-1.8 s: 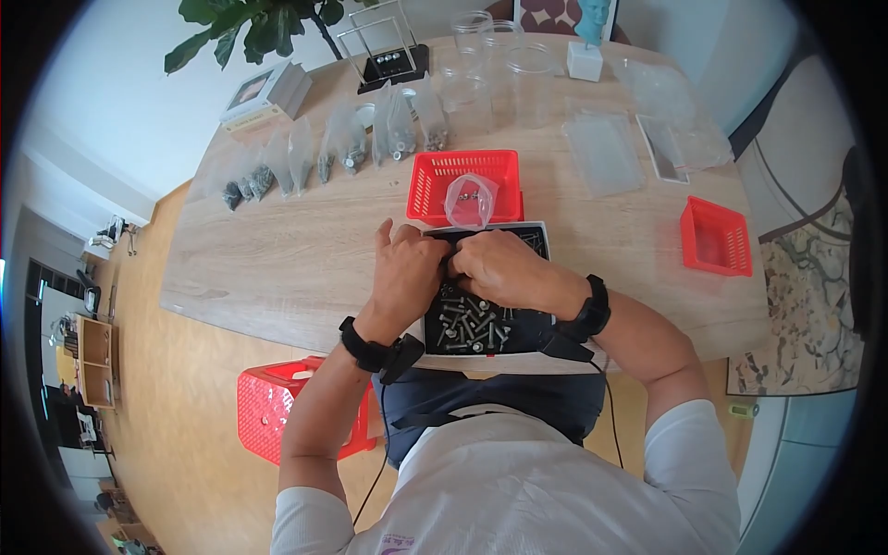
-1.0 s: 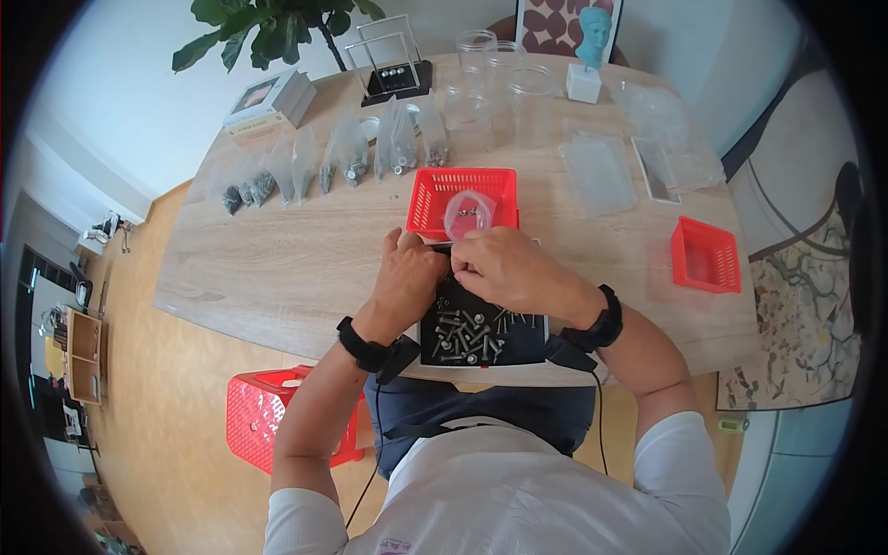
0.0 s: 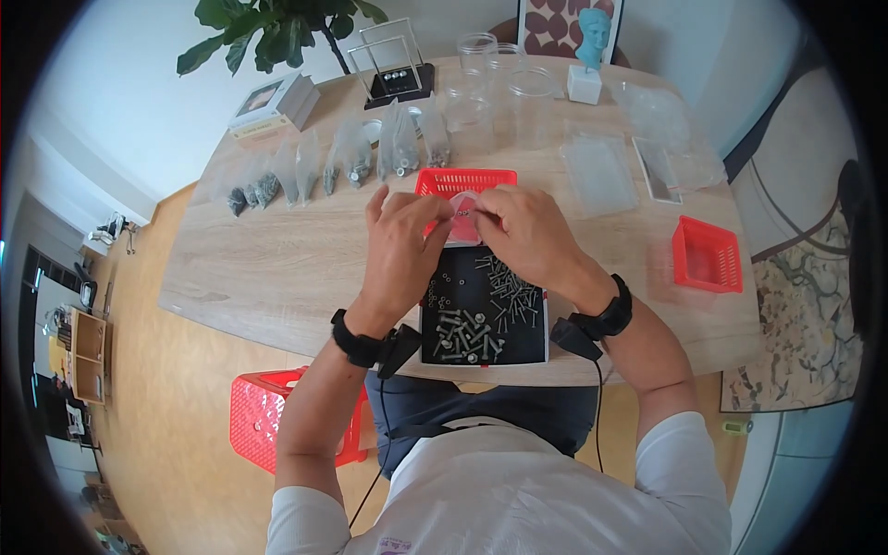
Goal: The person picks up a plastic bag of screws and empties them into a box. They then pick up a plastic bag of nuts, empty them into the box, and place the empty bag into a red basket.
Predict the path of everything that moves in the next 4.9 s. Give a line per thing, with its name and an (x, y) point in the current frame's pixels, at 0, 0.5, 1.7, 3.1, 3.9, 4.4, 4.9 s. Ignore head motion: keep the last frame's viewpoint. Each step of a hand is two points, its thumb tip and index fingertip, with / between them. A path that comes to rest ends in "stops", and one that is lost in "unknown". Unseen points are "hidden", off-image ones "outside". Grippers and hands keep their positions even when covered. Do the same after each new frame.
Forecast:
left hand: (446, 223)/(448, 214) (436, 263)/(439, 252) (446, 279)/(447, 275) (447, 295)/(448, 296) (449, 218)/(452, 208) (412, 269)/(411, 251) (404, 279)/(405, 263)
right hand: (481, 215)/(482, 212) (466, 285)/(466, 282) (476, 213)/(483, 208) (468, 269)/(472, 264) (482, 210)/(486, 207) (461, 310)/(445, 313) (460, 308)/(441, 312)

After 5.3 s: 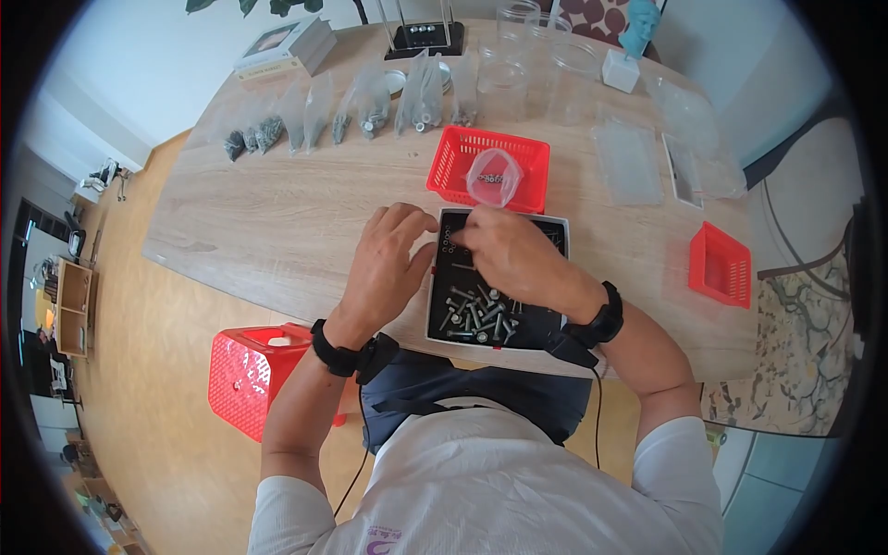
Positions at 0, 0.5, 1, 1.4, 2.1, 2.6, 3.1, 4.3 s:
clear plastic zip bag: (493, 179) (493, 179) (493, 179) (490, 183) (501, 180) (494, 177) (499, 186) (524, 188)
larger red plastic basket: (488, 169) (488, 169) (488, 169) (488, 169) (488, 169) (488, 169) (502, 172) (506, 172)
left hand: (428, 246)/(431, 229) (448, 250)/(452, 240) (446, 247)/(450, 241) (448, 246)/(445, 244) (464, 198)/(466, 188) (452, 178)/(467, 166) (458, 206)/(492, 178) (509, 198)/(510, 191)
right hand: (476, 253)/(458, 243) (481, 251)/(476, 243) (479, 256)/(487, 248) (509, 186)/(513, 186) (480, 263)/(476, 255) (485, 258)/(493, 251) (520, 178)/(528, 181) (538, 171)/(550, 178)

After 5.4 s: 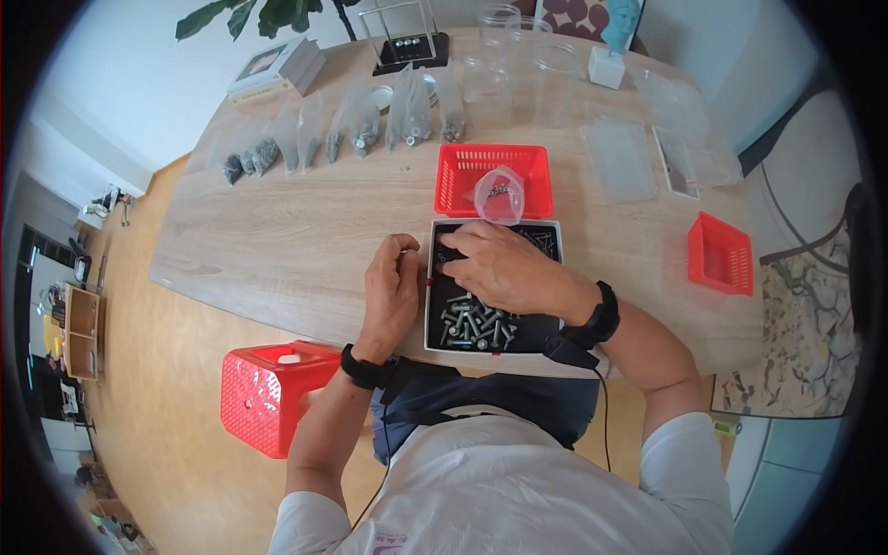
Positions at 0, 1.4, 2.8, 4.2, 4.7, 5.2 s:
left hand: (411, 251)/(417, 247) (436, 246)/(436, 229) (445, 253)/(442, 253) (496, 195)/(498, 185) (444, 240)/(451, 230) (445, 258)/(452, 244)
right hand: (459, 279)/(454, 272) (478, 248)/(479, 246) (476, 256)/(483, 250) (531, 164)/(534, 169) (474, 261)/(477, 260) (479, 263)/(483, 260)

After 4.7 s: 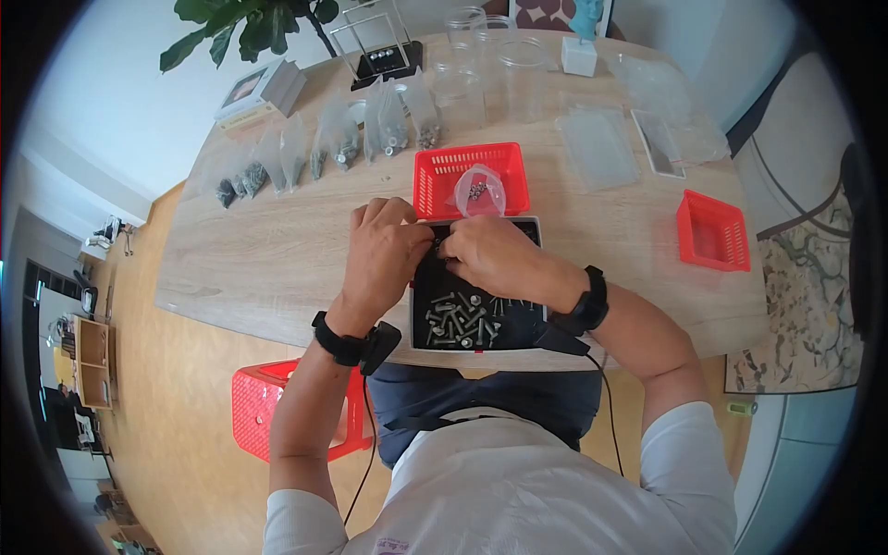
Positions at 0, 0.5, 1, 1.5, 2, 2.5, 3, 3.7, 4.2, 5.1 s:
left hand: (423, 245)/(429, 234) (427, 261)/(433, 248) (433, 262)/(442, 250) (432, 259)/(435, 252) (426, 251)/(430, 249) (476, 186)/(477, 176) (434, 250)/(433, 249) (446, 248)/(438, 252) (453, 192)/(454, 185) (435, 178)/(432, 168)
right hand: (455, 262)/(458, 261) (461, 264)/(465, 260) (478, 180)/(484, 182) (492, 160)/(497, 160) (478, 179)/(488, 177) (495, 175)/(507, 172) (463, 206)/(476, 200) (465, 198)/(476, 193) (465, 254)/(462, 247) (464, 227)/(472, 224)

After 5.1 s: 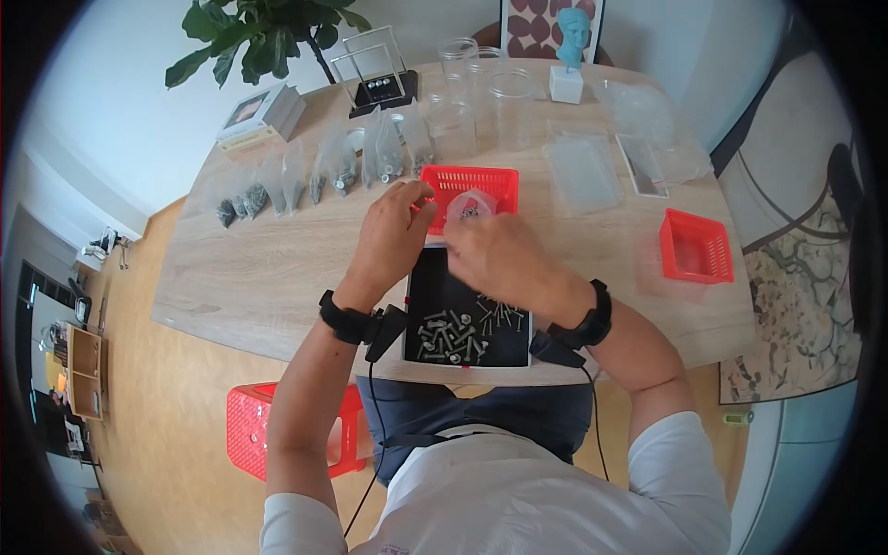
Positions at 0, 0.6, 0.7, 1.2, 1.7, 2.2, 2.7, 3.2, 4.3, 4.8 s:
clear plastic zip bag: (470, 208) (479, 209) (479, 201) (475, 190) (478, 184) (465, 207) (435, 224) (429, 247) (429, 235) (479, 237)
left hand: (428, 205)/(426, 195) (462, 202)/(462, 193) (460, 189)/(461, 189) (427, 166)/(421, 169) (413, 181)/(413, 170) (410, 169)/(415, 174) (359, 169)/(367, 177) (394, 212)/(394, 210) (369, 231)/(361, 202) (413, 235)/(401, 191)
right hand: (455, 250)/(462, 247) (494, 173)/(493, 170) (505, 172)/(503, 157) (482, 180)/(486, 182) (479, 165)/(496, 181) (457, 198)/(470, 198) (450, 209)/(465, 209) (437, 230)/(450, 229) (448, 213)/(462, 213) (455, 204)/(456, 210)

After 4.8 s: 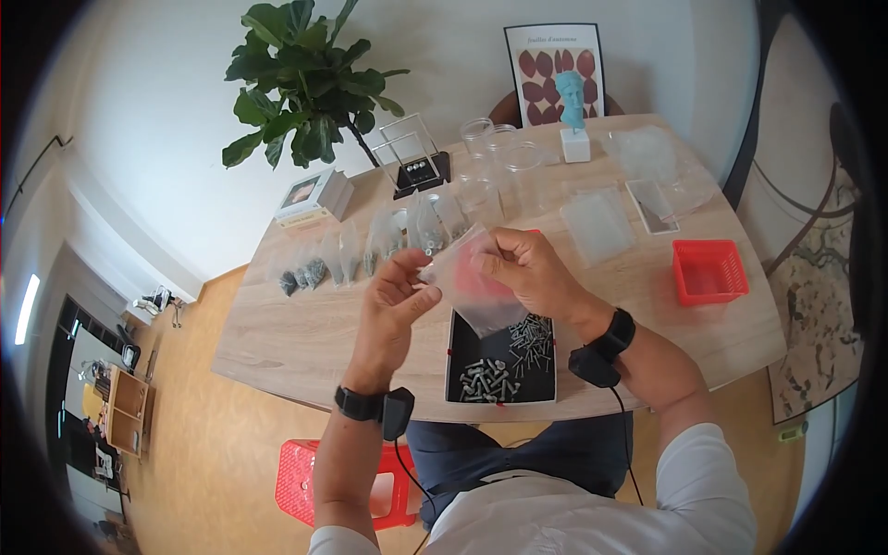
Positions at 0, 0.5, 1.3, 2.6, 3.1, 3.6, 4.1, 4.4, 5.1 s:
clear plastic zip bag: (473, 280) (487, 323) (478, 335) (482, 319) (453, 308) (462, 314) (467, 329) (388, 305) (321, 261)
left hand: (444, 291)/(433, 259) (463, 302)/(460, 308) (473, 314)/(464, 317) (459, 315)/(446, 327) (437, 301)/(438, 311) (441, 289)/(442, 292) (445, 299)/(450, 306) (356, 290)/(361, 291) (298, 248)/(297, 248)
right hand: (473, 265)/(477, 270) (476, 285)/(468, 286) (473, 309)/(473, 294) (468, 268)/(483, 276) (475, 293)/(479, 287) (473, 279)/(478, 281) (475, 286)/(482, 287) (470, 266)/(473, 241) (492, 229)/(495, 214)

